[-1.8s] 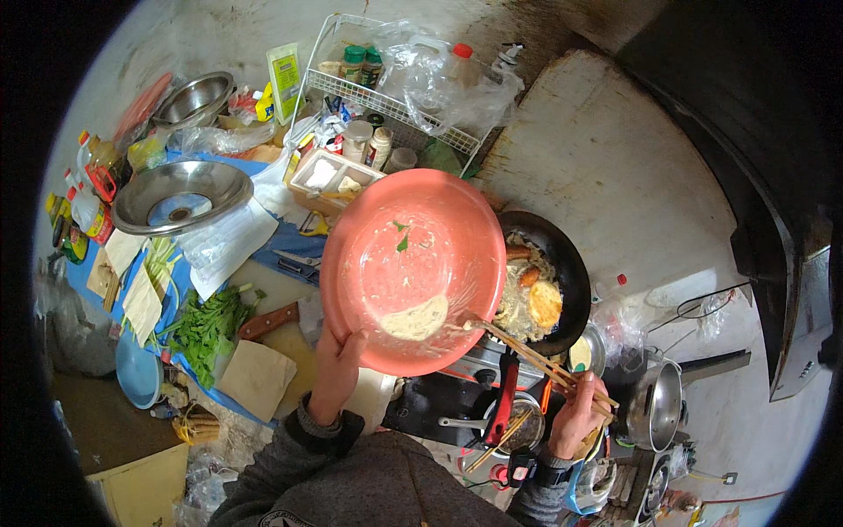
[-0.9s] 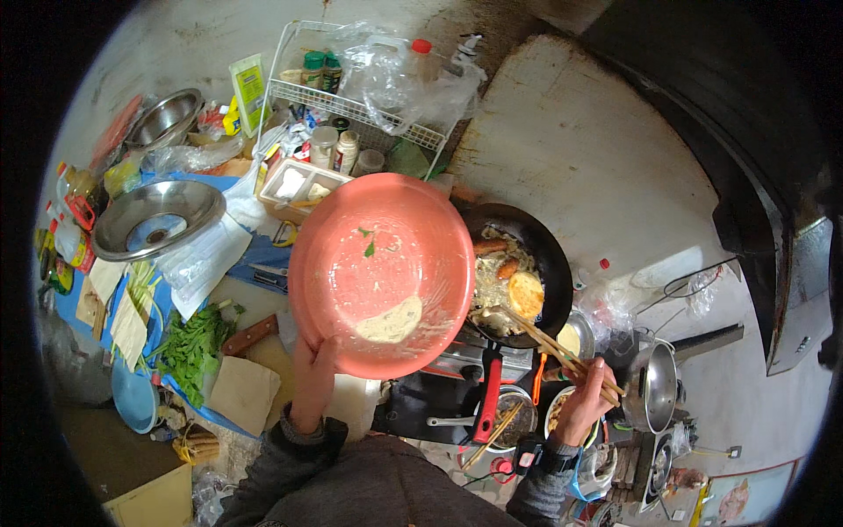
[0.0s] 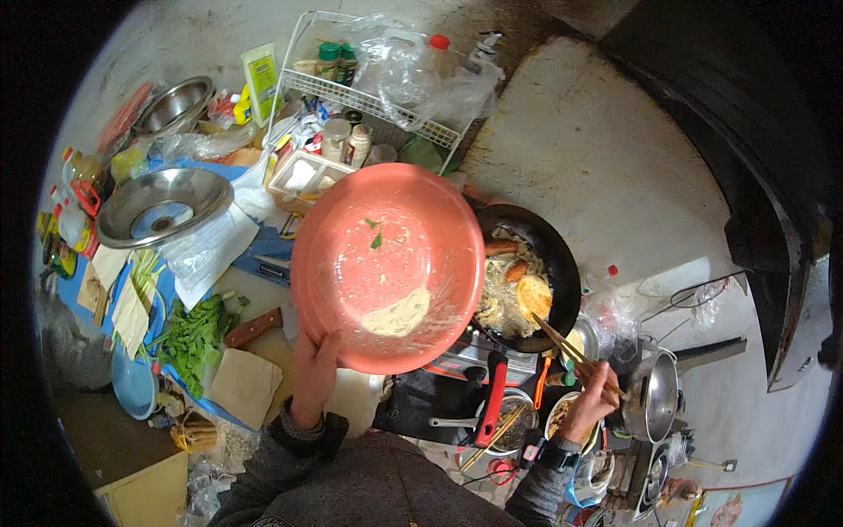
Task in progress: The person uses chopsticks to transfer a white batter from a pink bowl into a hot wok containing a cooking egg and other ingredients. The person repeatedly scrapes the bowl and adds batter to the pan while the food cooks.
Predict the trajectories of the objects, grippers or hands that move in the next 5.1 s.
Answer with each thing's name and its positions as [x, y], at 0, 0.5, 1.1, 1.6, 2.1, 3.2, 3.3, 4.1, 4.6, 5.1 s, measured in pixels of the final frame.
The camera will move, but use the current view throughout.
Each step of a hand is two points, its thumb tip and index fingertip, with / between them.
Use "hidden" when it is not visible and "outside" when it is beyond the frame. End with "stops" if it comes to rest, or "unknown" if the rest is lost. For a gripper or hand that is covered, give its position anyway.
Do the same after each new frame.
pink plastic bowl: [387, 267] [414, 276] [422, 283] [428, 304] [426, 337] [409, 419] [410, 421] [404, 444] stops
pair of long wooden chopsticks: [577, 357] [506, 349] [498, 360] [475, 365] [491, 370] [490, 432] [477, 439] [470, 474] [514, 456] [523, 463]
left hand: [334, 334]/[329, 312] [353, 344]/[344, 312] [359, 348]/[350, 313] [366, 355]/[360, 316] [359, 359]/[364, 340] [338, 431]/[342, 417] [337, 434]/[341, 421] [336, 457]/[342, 442] [333, 452]/[337, 433] [329, 454]/[334, 436]
right hand: [604, 364]/[595, 362] [539, 353]/[532, 353] [531, 363]/[525, 363] [515, 352]/[507, 354] [531, 371]/[529, 369] [523, 431]/[521, 427] [509, 436]/[509, 431] [502, 472]/[505, 471] [555, 457]/[552, 455] [562, 460]/[556, 460]

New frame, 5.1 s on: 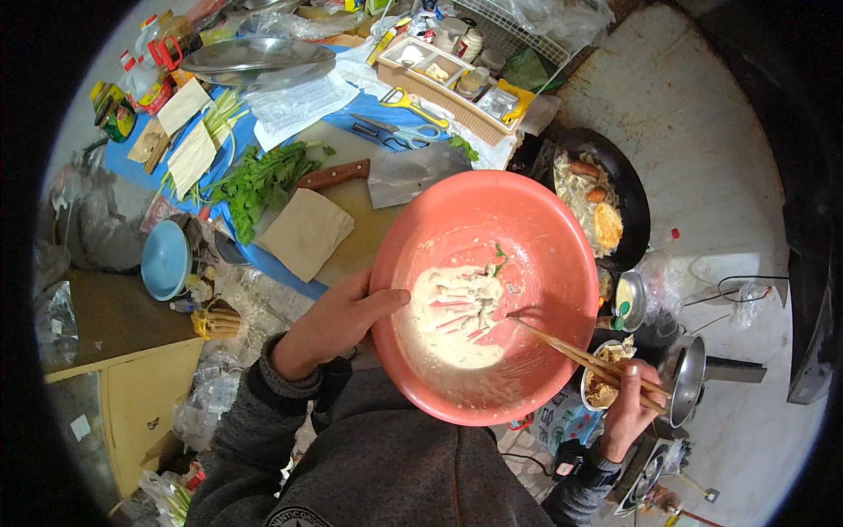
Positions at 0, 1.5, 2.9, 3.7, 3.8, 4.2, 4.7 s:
pink plastic bowl: [483, 298] [450, 248] [468, 240] [435, 245] [433, 239] [471, 240] [510, 246]
pair of long wooden chopsticks: [591, 364] [660, 285] [569, 284] [494, 275] [487, 265] [557, 276] [565, 288]
left hand: [405, 293]/[408, 284] [358, 262]/[364, 250] [395, 258]/[396, 244] [380, 257]/[393, 257] [384, 245]/[394, 251] [405, 258]/[416, 254] [443, 256]/[445, 249]
right hand: [631, 367]/[625, 367] [693, 298]/[684, 297] [621, 277]/[613, 281] [557, 271]/[553, 275] [553, 262]/[551, 267] [606, 277]/[599, 278] [594, 287]/[596, 289]

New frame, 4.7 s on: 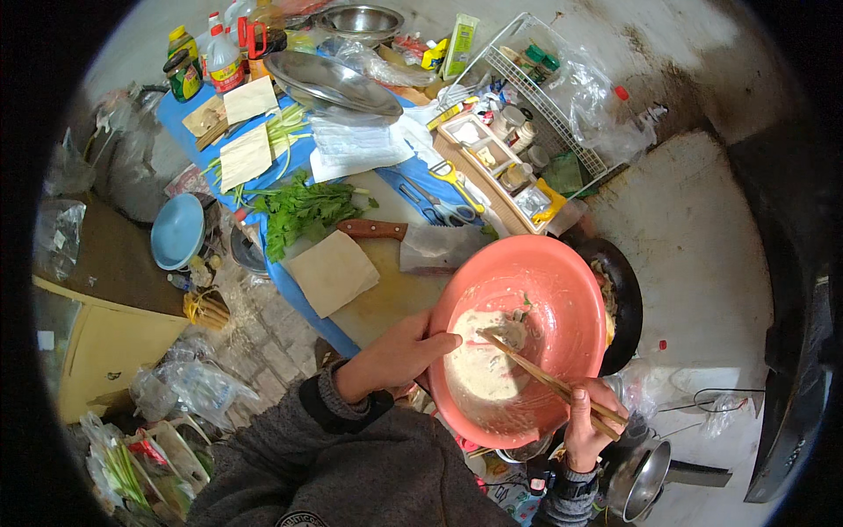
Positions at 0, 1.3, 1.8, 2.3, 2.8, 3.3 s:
pink plastic bowl: [516, 340] [498, 291] [514, 297] [508, 296] [508, 295] [524, 310]
pair of long wooden chopsticks: [553, 383] [620, 357] [612, 355] [616, 359] [622, 364] [583, 336]
left hand: [459, 336]/[460, 329] [429, 283]/[430, 274] [452, 286]/[453, 278] [447, 287]/[450, 277] [451, 284]/[449, 279] [472, 299]/[473, 293]
right hand: [577, 387]/[579, 389] [637, 356]/[630, 356] [629, 355]/[626, 356] [630, 361]/[626, 362] [644, 375]/[640, 374] [624, 338]/[617, 340]

